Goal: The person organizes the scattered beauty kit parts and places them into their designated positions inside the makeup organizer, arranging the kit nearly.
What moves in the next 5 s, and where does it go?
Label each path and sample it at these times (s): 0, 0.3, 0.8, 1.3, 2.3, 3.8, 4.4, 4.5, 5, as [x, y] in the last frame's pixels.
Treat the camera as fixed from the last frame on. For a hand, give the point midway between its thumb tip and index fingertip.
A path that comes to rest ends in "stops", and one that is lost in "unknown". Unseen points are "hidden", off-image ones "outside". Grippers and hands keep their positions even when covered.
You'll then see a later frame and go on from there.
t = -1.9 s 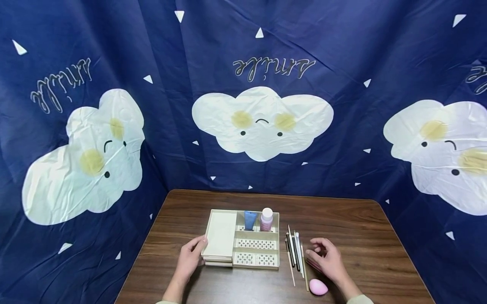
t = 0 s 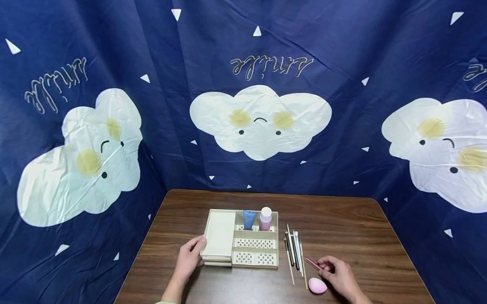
pink cosmetic pencil: [316, 265] [316, 261] [314, 255] [310, 251] [297, 241] [270, 236] [261, 237] [261, 237] [256, 237]
right hand: [313, 269] [314, 266] [312, 259] [306, 255] [294, 245] [267, 240] [259, 242] [258, 242] [253, 241]

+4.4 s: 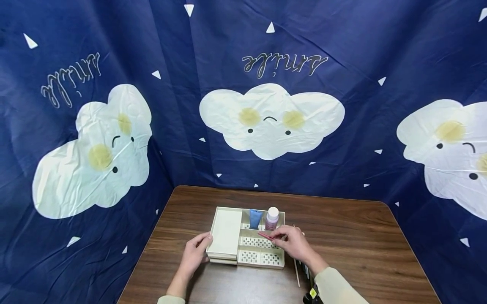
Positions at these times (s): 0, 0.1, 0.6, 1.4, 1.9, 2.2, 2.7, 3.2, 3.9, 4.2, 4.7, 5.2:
pink cosmetic pencil: [268, 237] [268, 237] [262, 237] [257, 241] stops
right hand: [265, 242] [264, 242] [259, 241] [254, 244] [253, 244] [253, 243] [253, 242] [252, 240] [257, 238] [259, 238] [263, 237] [271, 238]

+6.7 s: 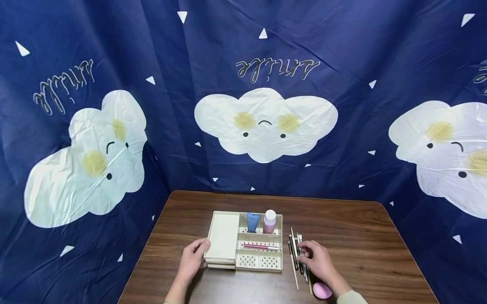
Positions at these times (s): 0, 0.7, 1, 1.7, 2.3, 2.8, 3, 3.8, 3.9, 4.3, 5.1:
gold-handled makeup brush: [309, 274] [309, 274] [308, 273] [308, 268] [309, 266] [309, 267] [309, 267] [309, 263] [309, 262] [310, 258] [303, 246]
right hand: [292, 254] [299, 260] [301, 260] [300, 257] [302, 256] [303, 255] [302, 255] [304, 254] [304, 253] [304, 248] [298, 237]

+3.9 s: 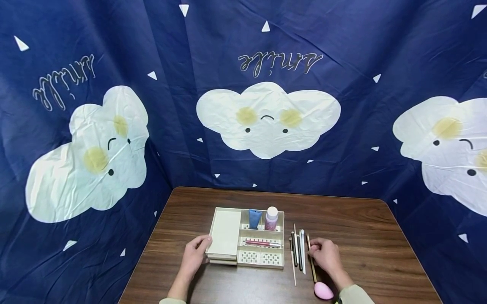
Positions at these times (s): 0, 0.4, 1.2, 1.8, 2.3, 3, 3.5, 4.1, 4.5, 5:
gold-handled makeup brush: [311, 259] [311, 256] [305, 243] [293, 240] [280, 237] [262, 239] [250, 241] [242, 237] [238, 235] [237, 234]
right hand: [305, 250] [305, 245] [300, 234] [286, 231] [274, 227] [254, 229] [241, 231] [235, 227] stops

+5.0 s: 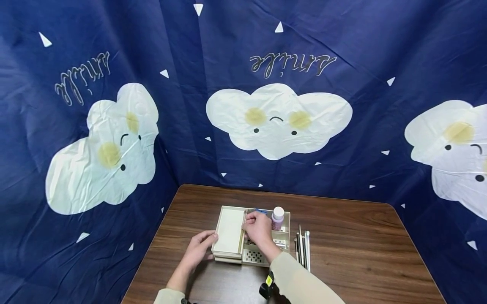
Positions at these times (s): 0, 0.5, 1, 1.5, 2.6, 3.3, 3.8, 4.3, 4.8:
right hand: [239, 224] [237, 227] [237, 227] [239, 226] [258, 227] [273, 231] [284, 234] [292, 238] [300, 245]

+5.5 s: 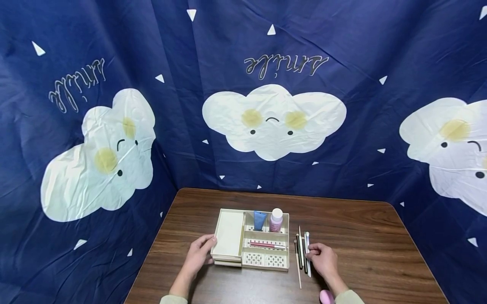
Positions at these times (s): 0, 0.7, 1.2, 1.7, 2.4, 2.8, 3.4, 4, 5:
white makeup brush: [308, 254] [309, 254] [309, 254] [312, 255] [315, 254] [314, 249] [312, 241] [305, 234] [290, 226]
right hand: [304, 253] [306, 254] [306, 255] [309, 255] [311, 254] [309, 249] [307, 240] [301, 233] [285, 225]

